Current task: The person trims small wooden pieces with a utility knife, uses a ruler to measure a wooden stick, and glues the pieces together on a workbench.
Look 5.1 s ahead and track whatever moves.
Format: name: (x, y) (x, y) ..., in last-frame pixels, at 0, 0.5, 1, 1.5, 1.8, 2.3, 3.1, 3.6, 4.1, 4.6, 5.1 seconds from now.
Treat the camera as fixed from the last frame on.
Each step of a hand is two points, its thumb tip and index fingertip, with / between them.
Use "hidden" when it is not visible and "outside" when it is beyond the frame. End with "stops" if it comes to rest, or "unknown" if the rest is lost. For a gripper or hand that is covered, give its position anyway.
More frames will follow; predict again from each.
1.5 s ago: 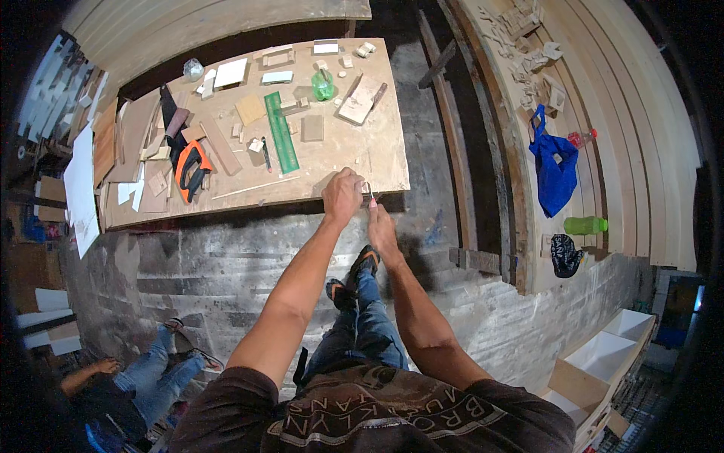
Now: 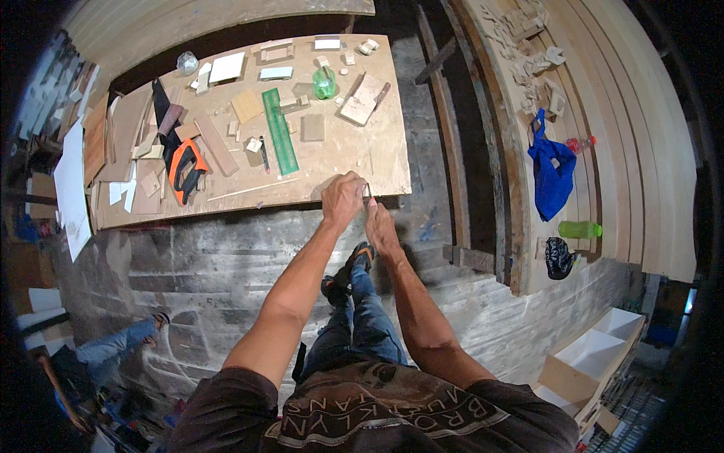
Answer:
red utility knife: (370, 198) (370, 200) (384, 194) (347, 142) (332, 137) (361, 124) stops
wooden sanding block with sandpaper: (363, 100) (363, 100) (363, 100) (363, 100) (363, 100) (366, 98) (343, 113) (376, 121) (366, 120) (347, 116) (341, 105)
tiny wooden piece: (365, 191) (366, 190) (325, 176) (290, 172) (278, 159) (295, 141) (329, 109) (365, 109) (354, 111) (334, 108) (329, 108)
left hand: (362, 186)/(364, 185) (363, 182)/(363, 182) (325, 173)/(324, 162) (292, 167)/(293, 158) (278, 155)/(280, 149) (239, 166)/(242, 163) (329, 107)/(334, 100) (364, 109)/(369, 102) (354, 108)/(359, 101) (335, 106)/(337, 101) (329, 105)/(329, 101)
right hand: (372, 199)/(371, 211) (371, 201)/(372, 211) (378, 192)/(378, 202) (367, 158)/(363, 144) (369, 164)/(369, 143) (359, 122)/(377, 116) (352, 104)/(346, 102) (391, 107)/(375, 110) (376, 97)/(362, 106) (354, 94)/(342, 108) (346, 81)/(341, 90)

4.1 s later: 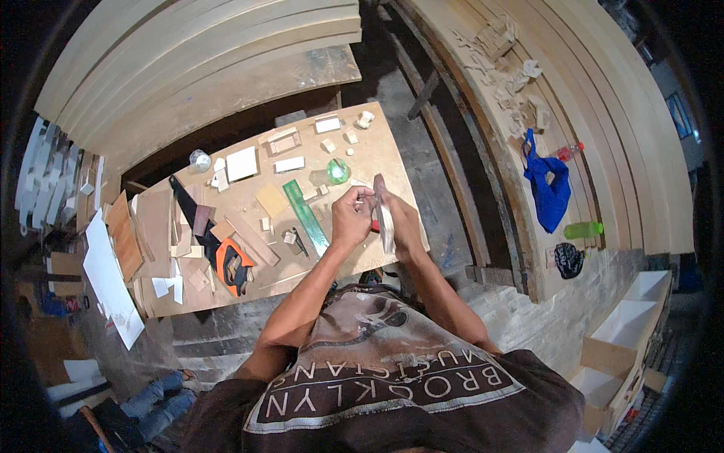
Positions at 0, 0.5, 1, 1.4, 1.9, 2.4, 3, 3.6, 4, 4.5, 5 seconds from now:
wooden sanding block with sandpaper: (384, 214) (367, 213) (360, 201) (351, 209) (358, 207) (360, 212) (361, 201) (381, 193) stops
tiny wooden piece: (370, 202) (353, 202) (348, 204) (337, 199) (332, 197) (313, 205) (329, 208) (320, 232) (326, 224) hidden hidden
left hand: (369, 198)/(372, 192) (353, 200)/(354, 195) (348, 201)/(348, 197) (342, 198)/(338, 193) (334, 199)/(335, 192) (319, 198)/(319, 192) (328, 204)/(328, 198) (312, 229)/(313, 225) (322, 219)/(322, 215) (323, 224)/(316, 209) (311, 199)/(306, 190)
right hand: (387, 191)/(375, 195) (367, 190)/(359, 200) (357, 178)/(354, 181) (347, 200)/(347, 180) (357, 195)/(354, 181) (364, 201)/(353, 190) (356, 192)/(359, 181) (345, 220)/(343, 207) (342, 218)/(341, 213) (368, 232)/(369, 230) (367, 228)/(368, 226)

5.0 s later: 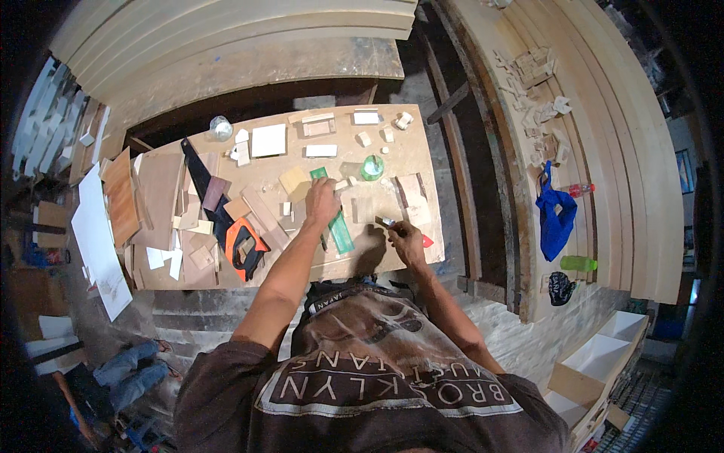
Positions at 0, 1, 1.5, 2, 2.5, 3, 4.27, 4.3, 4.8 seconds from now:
tiny wooden piece: hidden (351, 210) (349, 202) (339, 171) (343, 167) (341, 163) (337, 166) stops
small glued wooden box assembly: (343, 183) (345, 164) stops
left hand: (338, 192)/(335, 181) (347, 215)/(348, 205) (348, 203)/(348, 196) (338, 172)/(340, 167) (342, 170)/(346, 164) (342, 171)/(344, 154) (340, 171)/(342, 165) stops
right hand: (390, 230)/(390, 229) (357, 209)/(354, 208) (357, 205)/(352, 195) (402, 241)/(401, 233) (407, 256)/(408, 248) (406, 264)/(408, 257) (410, 277)/(411, 271) (410, 277)/(411, 270) (383, 259)/(383, 253)

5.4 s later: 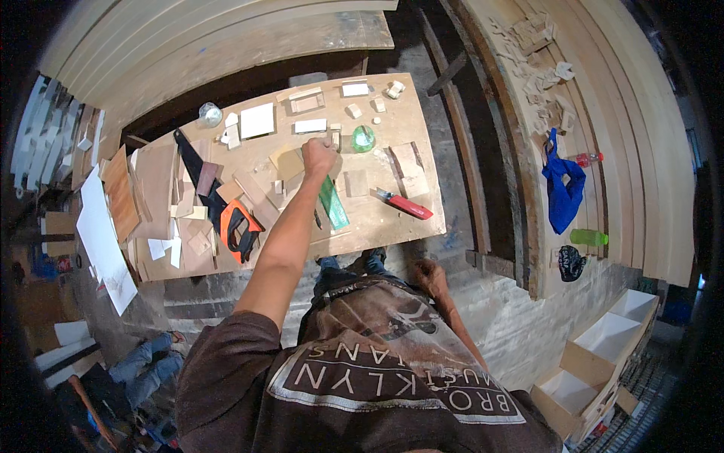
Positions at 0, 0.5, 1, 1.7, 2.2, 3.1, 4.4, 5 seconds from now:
red utility knife: (405, 205) (397, 201) (397, 203) (364, 252) (348, 251) (452, 252) (398, 237) (421, 239)
long thin wooden stick: (329, 238) (307, 243) (324, 227) (326, 278) (314, 275) (347, 252) (336, 269) (359, 241)
left hand: (332, 146)/(329, 146) (327, 240)/(327, 234) (328, 223)/(330, 216) (350, 256)/(349, 254) (324, 256)/(323, 249) (365, 230)/(362, 226) (349, 238)/(345, 235) (384, 224)/(384, 219)
right hand: (416, 269)/(417, 264) (407, 207)/(410, 195) (400, 205)/(404, 201) (357, 249)/(360, 253) (343, 248)/(347, 246) (442, 252)/(440, 249) (385, 238)/(394, 219) (414, 236)/(409, 244)

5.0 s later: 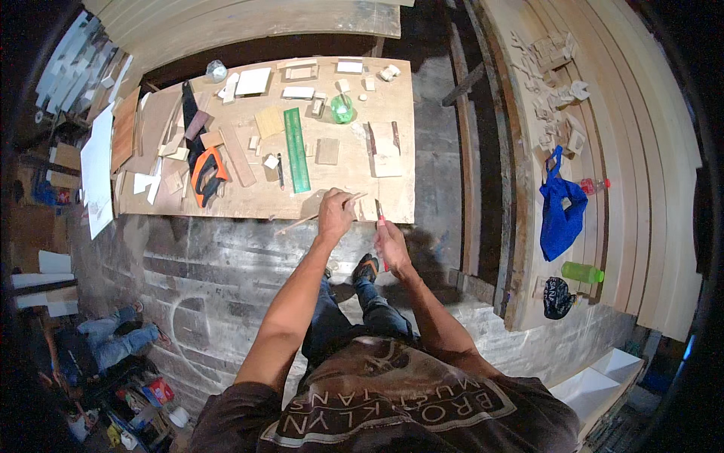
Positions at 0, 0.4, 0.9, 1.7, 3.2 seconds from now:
left hand: (351, 202)/(352, 197) (359, 205)/(361, 200) stops

